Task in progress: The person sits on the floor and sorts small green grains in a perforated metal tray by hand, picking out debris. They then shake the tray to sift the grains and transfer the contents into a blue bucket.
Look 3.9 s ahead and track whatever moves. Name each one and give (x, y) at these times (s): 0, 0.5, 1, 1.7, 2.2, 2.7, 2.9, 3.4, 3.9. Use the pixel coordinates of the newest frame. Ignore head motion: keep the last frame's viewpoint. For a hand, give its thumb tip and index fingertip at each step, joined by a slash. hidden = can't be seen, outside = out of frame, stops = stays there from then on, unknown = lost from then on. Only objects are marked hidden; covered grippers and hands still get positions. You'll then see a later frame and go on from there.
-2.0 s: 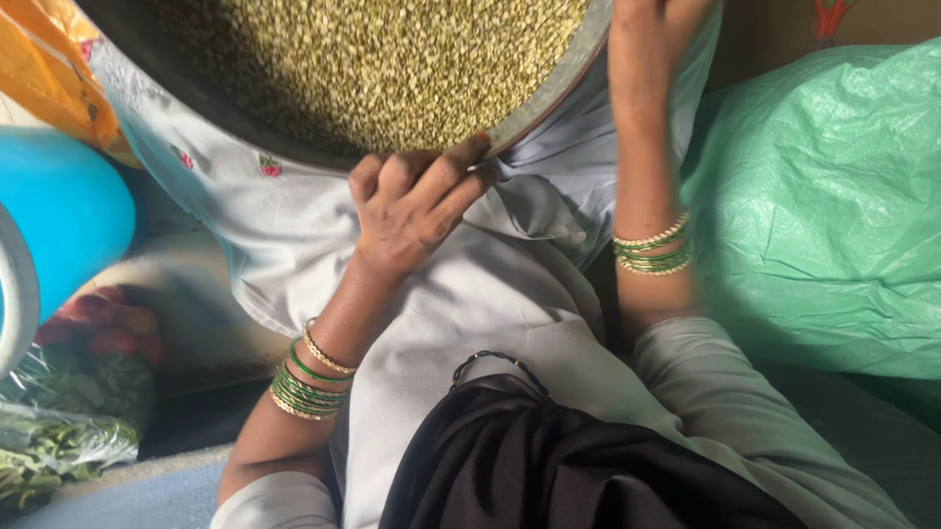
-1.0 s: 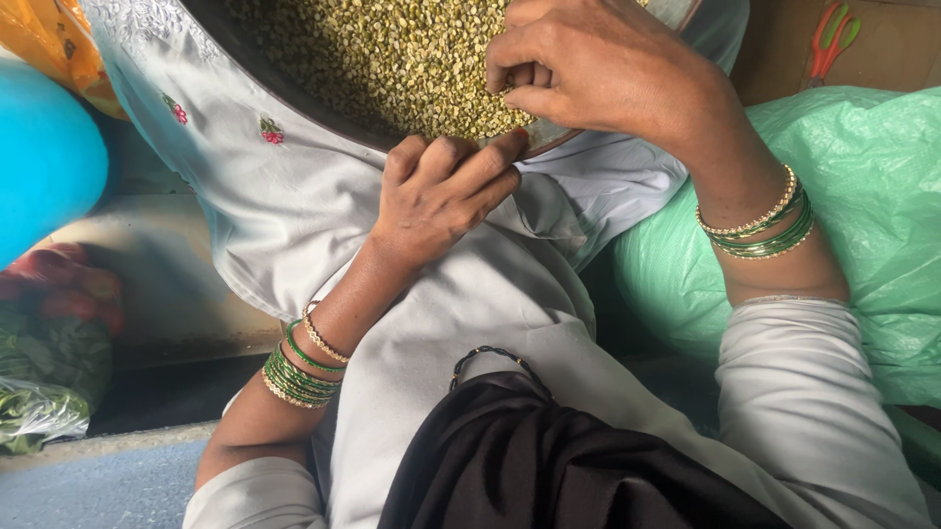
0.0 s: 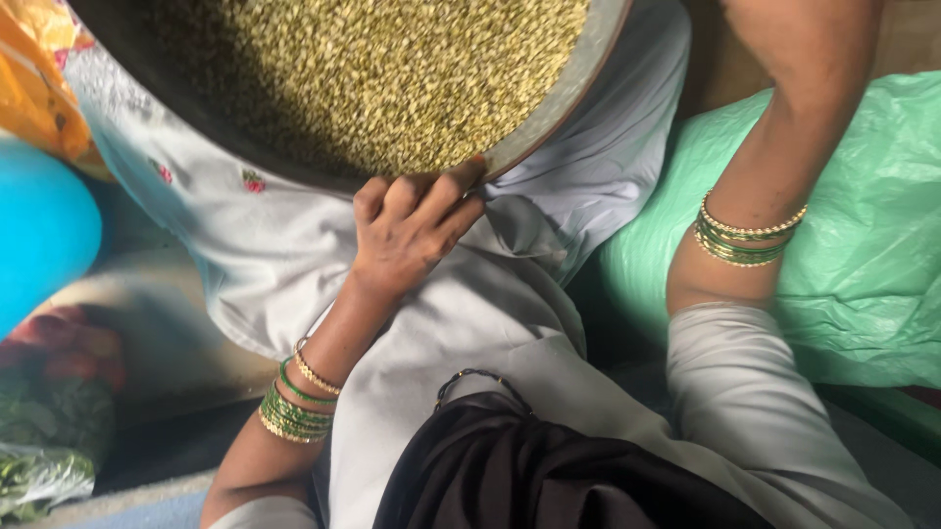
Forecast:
round perforated metal sieve tray: (360, 51) outside outside outside outside outside outside hidden hidden
left hand: (466, 192)/(472, 198) (453, 161)/(469, 136) (417, 138)/(442, 132) (110, 112)/(108, 105) outside outside outside unknown

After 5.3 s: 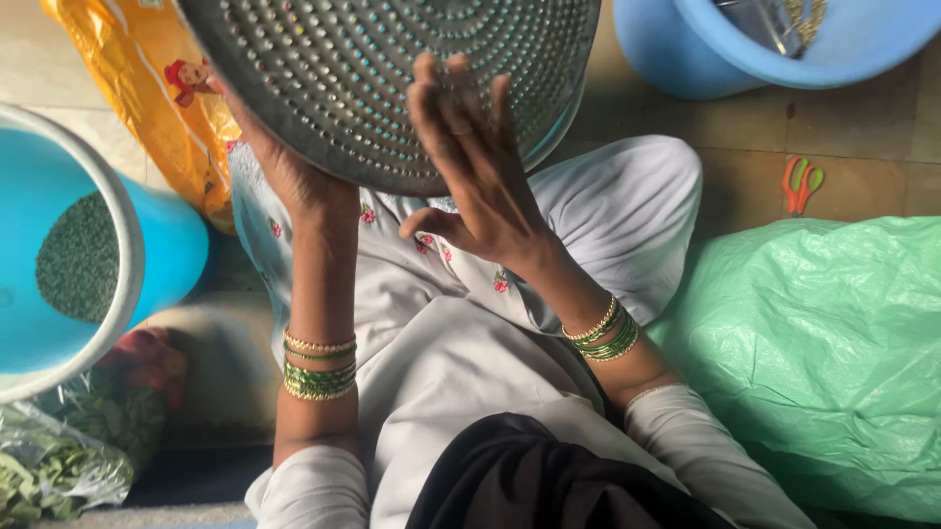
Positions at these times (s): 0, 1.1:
round perforated metal sieve tray: (397, 66) (344, 69)
left hand: (224, 99)/(244, 39) (210, 131)/(242, 77)
right hand: (405, 235)/(422, 88) outside

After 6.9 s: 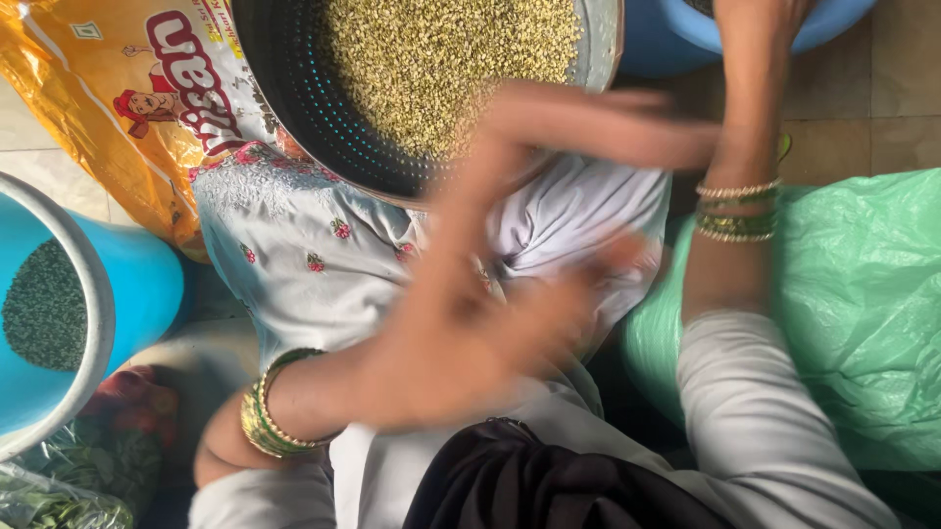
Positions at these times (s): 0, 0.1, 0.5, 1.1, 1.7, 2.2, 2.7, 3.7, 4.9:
round perforated metal sieve tray: (426, 66) (426, 66) (447, 88) (407, 53) (420, 102) (406, 97) (300, 91) (460, 66) (450, 76)
left hand: (566, 256)/(558, 204) (761, 339)/(747, 273) (654, 433)/(669, 377) (297, 112)/(256, 81) (360, 121)/(308, 77) (315, 121)/(304, 97) (195, 154)/(232, 117) (381, 122)/(328, 87) (340, 83)/(321, 66)

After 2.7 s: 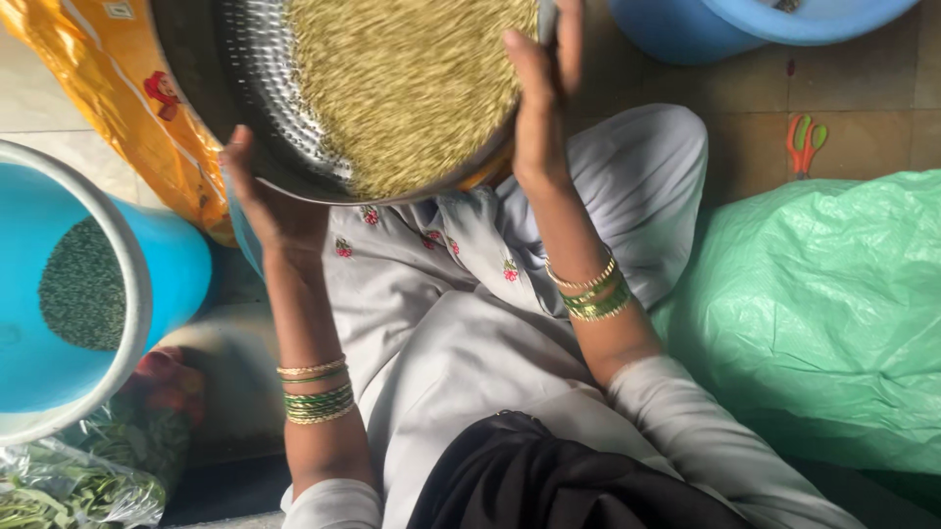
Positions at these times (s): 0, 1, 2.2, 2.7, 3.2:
round perforated metal sieve tray: (353, 73) (526, 47) (516, 58) (390, 56) (404, 57)
left hand: (238, 137)/(273, 100) (424, 107)/(367, 71) (385, 66)/(362, 49) (258, 78)/(306, 43) (267, 88)/(267, 74)
right hand: (527, 54)/(554, 3) (663, 109)/(692, 54) (656, 98)/(691, 44) (553, 35)/outside (565, 32)/outside

